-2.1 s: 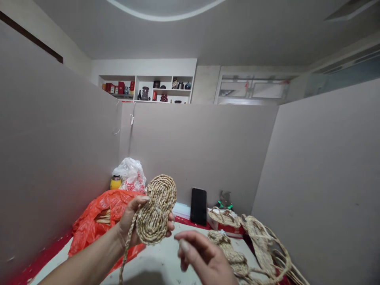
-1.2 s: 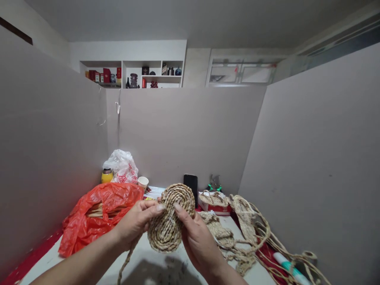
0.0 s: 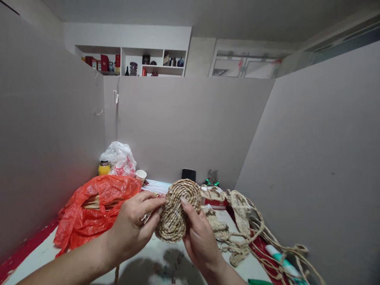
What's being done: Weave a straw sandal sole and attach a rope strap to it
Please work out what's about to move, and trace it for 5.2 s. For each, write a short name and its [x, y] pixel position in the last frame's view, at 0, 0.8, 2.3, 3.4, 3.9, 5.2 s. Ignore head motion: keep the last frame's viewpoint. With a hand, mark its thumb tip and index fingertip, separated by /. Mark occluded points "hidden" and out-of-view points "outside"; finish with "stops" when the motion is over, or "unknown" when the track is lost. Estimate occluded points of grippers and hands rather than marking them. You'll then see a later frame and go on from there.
woven straw sandal sole: [177, 209] [181, 208] [174, 216] [161, 238] [158, 242] [147, 216]
braided straw rope: [117, 274] [120, 277] [125, 255] [132, 266] [132, 272] [113, 257]
left hand: [158, 211]/[170, 202] [160, 216]/[171, 201] [144, 204]/[146, 201] [158, 200]/[167, 196] [155, 198]/[176, 215] [146, 187]/[164, 184]
right hand: [183, 197]/[174, 191] [174, 202]/[172, 192] [164, 216]/[161, 211] [152, 243]/[149, 230] [151, 255]/[145, 239] [155, 231]/[142, 235]

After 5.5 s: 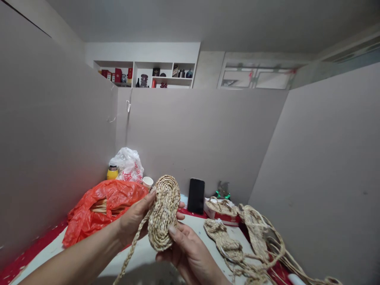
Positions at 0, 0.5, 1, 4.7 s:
woven straw sandal sole: [164, 213] [170, 208] [180, 196] [132, 258]
braided straw rope: [131, 252] [134, 244] [137, 238] [162, 248]
left hand: [157, 191]/[181, 204] [162, 195]/[175, 198] [160, 191]/[156, 198] [133, 257]/[141, 253]
right hand: [169, 226]/[159, 228] [175, 219]/[164, 220] [179, 211]/[173, 206] [160, 260]/[157, 284]

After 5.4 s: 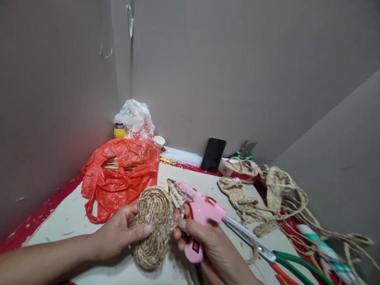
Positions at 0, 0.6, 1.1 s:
braided straw rope: [176, 201] [184, 205] [181, 207]
pink hot glue gun: [201, 212] [209, 223] [204, 223]
right hand: [176, 219]/[177, 217] [180, 226]/[179, 225] [173, 226]/[175, 224]

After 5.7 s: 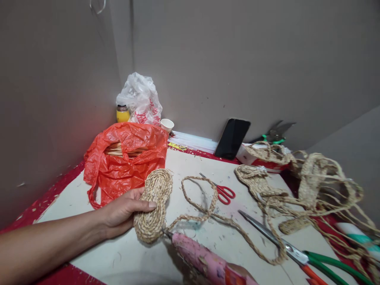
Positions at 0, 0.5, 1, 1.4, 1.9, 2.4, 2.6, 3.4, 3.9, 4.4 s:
woven straw sandal sole: [154, 206] [153, 206] [152, 209] [154, 213] [156, 216] [155, 219] [155, 220] [154, 219] [154, 235] [163, 226]
braided straw rope: [208, 214] [208, 214] [208, 214] [207, 217] [204, 215] [197, 214] [193, 212] [190, 208] [192, 227] [203, 217]
left hand: [159, 209]/[166, 201] [158, 209]/[165, 199] [157, 212]/[167, 196] [157, 217]/[168, 203] [158, 221]/[173, 206] [157, 226]/[171, 208] [158, 227]/[171, 209] [154, 228]/[170, 204] [163, 258]/[177, 220] [175, 241]/[188, 217]

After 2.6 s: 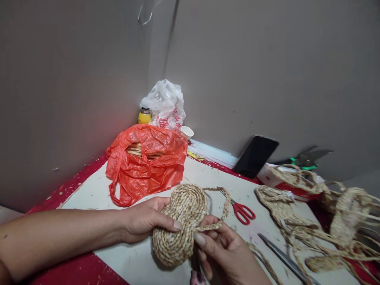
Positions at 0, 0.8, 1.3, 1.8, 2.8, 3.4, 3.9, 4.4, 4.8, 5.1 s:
woven straw sandal sole: [180, 225] [179, 223] [187, 240] [195, 233] [222, 222] [221, 232] [264, 180] [275, 212] [257, 213] [255, 219]
braided straw rope: [218, 225] [218, 220] [227, 241] [237, 232] [256, 280] outside [215, 229] [226, 271] [220, 276] outside
left hand: [184, 232]/[195, 217] [182, 233]/[197, 212] [200, 265]/[209, 230] [212, 251]/[222, 229] [237, 230]/[236, 214] [223, 247]/[239, 230] [201, 152]/[203, 148] [292, 263]/[269, 192] [283, 268]/[257, 209] [274, 284]/[260, 212]
right hand: [194, 231]/[199, 231] [193, 229]/[194, 245] [203, 260]/[201, 266] [213, 246]/[212, 265] [266, 257]/[244, 243] [318, 213]/[297, 172] [332, 210]/[295, 196] [339, 268]/[281, 221] [303, 260]/[262, 223] [312, 274]/[262, 229]

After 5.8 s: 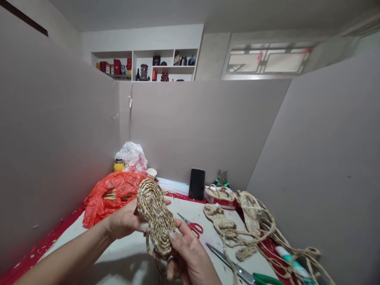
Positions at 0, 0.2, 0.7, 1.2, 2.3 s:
woven straw sandal sole: [156, 216] [156, 216] [150, 199] [152, 201] [145, 190]
braided straw rope: [151, 253] [151, 255] [154, 247] [164, 250] [166, 247]
left hand: [148, 231]/[165, 201] [149, 231]/[166, 203] [150, 213]/[157, 187] [148, 208]/[159, 191] [145, 194]/[151, 187]
right hand: [171, 230]/[166, 226] [170, 230]/[166, 226] [156, 248]/[154, 251] [171, 242]/[165, 241] [192, 215]/[188, 209]

